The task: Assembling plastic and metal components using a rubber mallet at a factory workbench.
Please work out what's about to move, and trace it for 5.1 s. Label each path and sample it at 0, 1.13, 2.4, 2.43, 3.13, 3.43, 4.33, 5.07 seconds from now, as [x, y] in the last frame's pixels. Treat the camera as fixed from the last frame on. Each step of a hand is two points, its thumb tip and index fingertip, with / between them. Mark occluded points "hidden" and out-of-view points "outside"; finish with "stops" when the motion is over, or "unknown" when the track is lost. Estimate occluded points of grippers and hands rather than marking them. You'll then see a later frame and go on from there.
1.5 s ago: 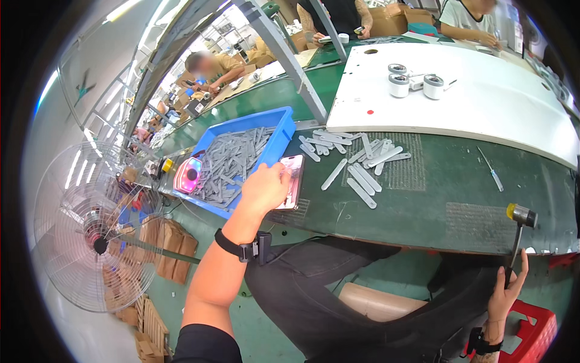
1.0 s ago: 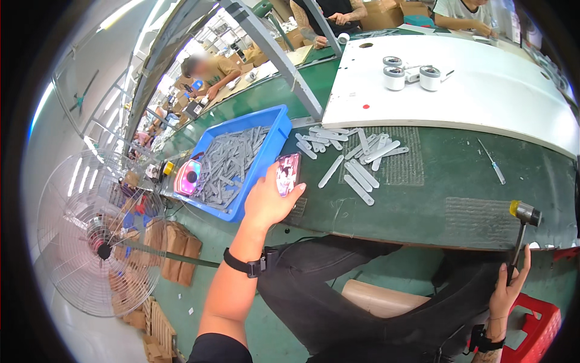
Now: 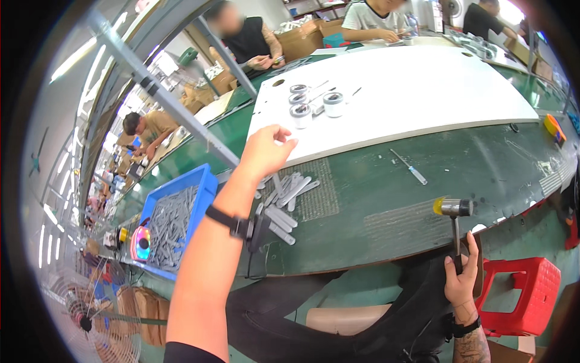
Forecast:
rubber mallet with yellow and black head: [456, 227] [447, 231] [320, 178] [319, 179] [329, 162] [333, 156] [384, 207] [366, 230]
white handheld fan: [330, 105] [346, 195] [359, 218] [356, 218] [363, 213] [365, 209] [365, 214] [362, 214]
gray plastic cover strip: hidden hidden hidden hidden [347, 217] [351, 217] [344, 229] [342, 234]
left hand: [295, 144]/[286, 137] [342, 168]/[345, 156] [286, 178]/[285, 168] [285, 180]/[283, 170] [347, 221]/[349, 210] [350, 222]/[350, 207] [354, 227]/[350, 223] [340, 246]/[324, 244]
right hand: [450, 260]/[469, 232] [446, 260]/[465, 232] [365, 201]/[368, 181] [366, 205]/[369, 186] [369, 194]/[376, 186] [369, 194]/[377, 187] [440, 239]/[425, 213] [427, 261]/[407, 231]

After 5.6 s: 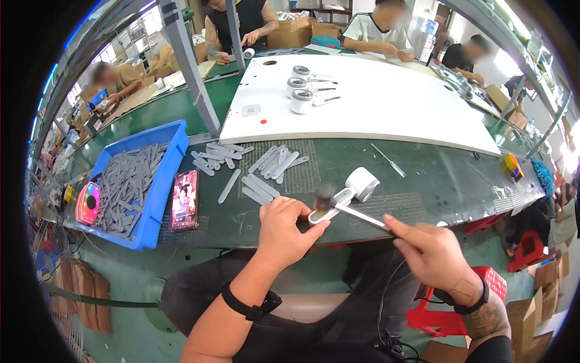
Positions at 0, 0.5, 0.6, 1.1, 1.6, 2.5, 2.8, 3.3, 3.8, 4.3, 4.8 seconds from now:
rubber mallet with yellow and black head: [350, 211] [429, 187] [442, 197] [444, 225] [446, 213] [336, 105] [313, 131] [320, 140] [325, 136] [363, 178] [363, 172]
white handheld fan: [345, 196] [343, 190] [345, 166] [407, 67] hidden hidden hidden hidden hidden hidden hidden
white handheld fan: [308, 101] [308, 101] [308, 101] [321, 96] [345, 153] [343, 163] [337, 173] [332, 190] stops
gray plastic cover strip: [327, 210] [326, 195] [327, 172] hidden hidden hidden hidden hidden hidden hidden hidden
gray plastic cover strip: hidden hidden hidden hidden hidden [301, 171] [310, 179] [309, 189] [311, 199] [311, 202] [311, 206]
left hand: [325, 225]/[308, 219] [320, 209]/[316, 192] [325, 180]/[319, 169] [314, 100]/[314, 89] [320, 156]/[336, 162] [298, 168]/[297, 168] [308, 184]/[309, 175] [314, 188]/[315, 180] [318, 194]/[317, 187] [322, 200]/[316, 196] [324, 203]/[317, 201]
right hand: [401, 245]/[389, 216] [438, 238]/[441, 213] [446, 246]/[449, 223] [443, 263]/[447, 246] [442, 256]/[446, 238] [361, 154]/[364, 144] [333, 157]/[343, 150] [334, 179]/[355, 173] [333, 179]/[353, 175] [400, 213]/[387, 183] [411, 211]/[392, 180]

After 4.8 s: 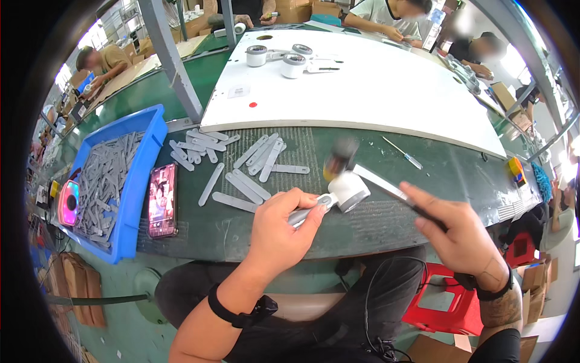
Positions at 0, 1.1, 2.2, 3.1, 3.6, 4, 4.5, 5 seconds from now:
rubber mallet with yellow and black head: [370, 176] [341, 212] [446, 184] [479, 198] [455, 200] [450, 214] [456, 202] [410, 129]
white handheld fan: [331, 199] [337, 197] [164, 170] [387, 116] [402, 50] hidden hidden hidden
white handheld fan: [299, 66] [299, 66] [299, 66] [299, 66] [307, 79] [315, 91] [322, 165] [317, 188]
white handheld fan: [308, 53] [308, 53] [308, 53] [308, 53] [334, 57] [368, 114] [378, 177] [378, 177]
gray plastic cover strip: [306, 212] [310, 212] [128, 176] hidden hidden hidden hidden hidden
left hand: [321, 209]/[312, 206] [302, 231]/[285, 224] [119, 195]/[113, 182] [359, 113]/[346, 129] [338, 63]/[320, 47] [352, 139]/[357, 115] [327, 189]/[299, 184] [299, 216]/[291, 193]
right hand: [422, 227]/[404, 189] [391, 255]/[375, 219] [454, 241]/[451, 213] [471, 248]/[473, 226] [463, 226]/[471, 209] [462, 225]/[467, 216] [456, 218]/[457, 213] [404, 178]/[411, 166]

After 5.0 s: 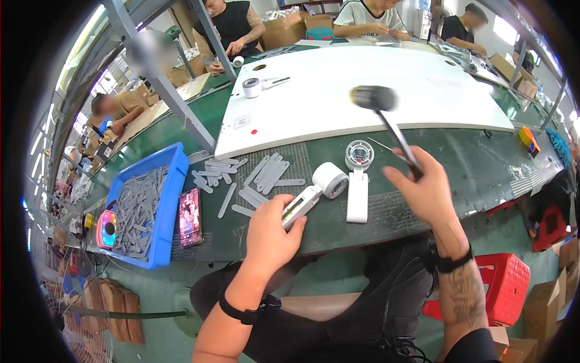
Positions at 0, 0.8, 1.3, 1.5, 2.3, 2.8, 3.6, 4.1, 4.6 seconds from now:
rubber mallet with yellow and black head: [388, 124] [396, 165] [424, 187] [410, 191] [409, 186] [399, 208] [402, 192] [398, 187] [403, 182]
white handheld fan: [314, 191] [342, 174] [345, 180] stops
white handheld fan: [359, 175] [380, 195] [363, 201] stops
white handheld fan: [258, 86] [258, 86] [258, 86] [264, 80] [287, 137] [336, 159] [336, 159] [336, 159] [331, 168]
white handheld fan: hidden hidden hidden [270, 57] [270, 57] [280, 73] [269, 99] [324, 139] [324, 139]
left hand: [303, 218]/[294, 199] [349, 220]/[336, 201] [295, 127]/[286, 122] [268, 86]/[256, 73] [274, 139]/[302, 114] [285, 69]/[268, 62] [276, 70]/[276, 64] [327, 155]/[317, 143] [323, 181]/[314, 168]
right hand: [389, 171]/[398, 159] [412, 200]/[414, 189] [446, 179]/[453, 180] [443, 179]/[451, 184] [438, 179]/[446, 184] [435, 189]/[444, 191] [435, 184]/[444, 188] [436, 179]/[445, 185] [438, 176]/[446, 183]

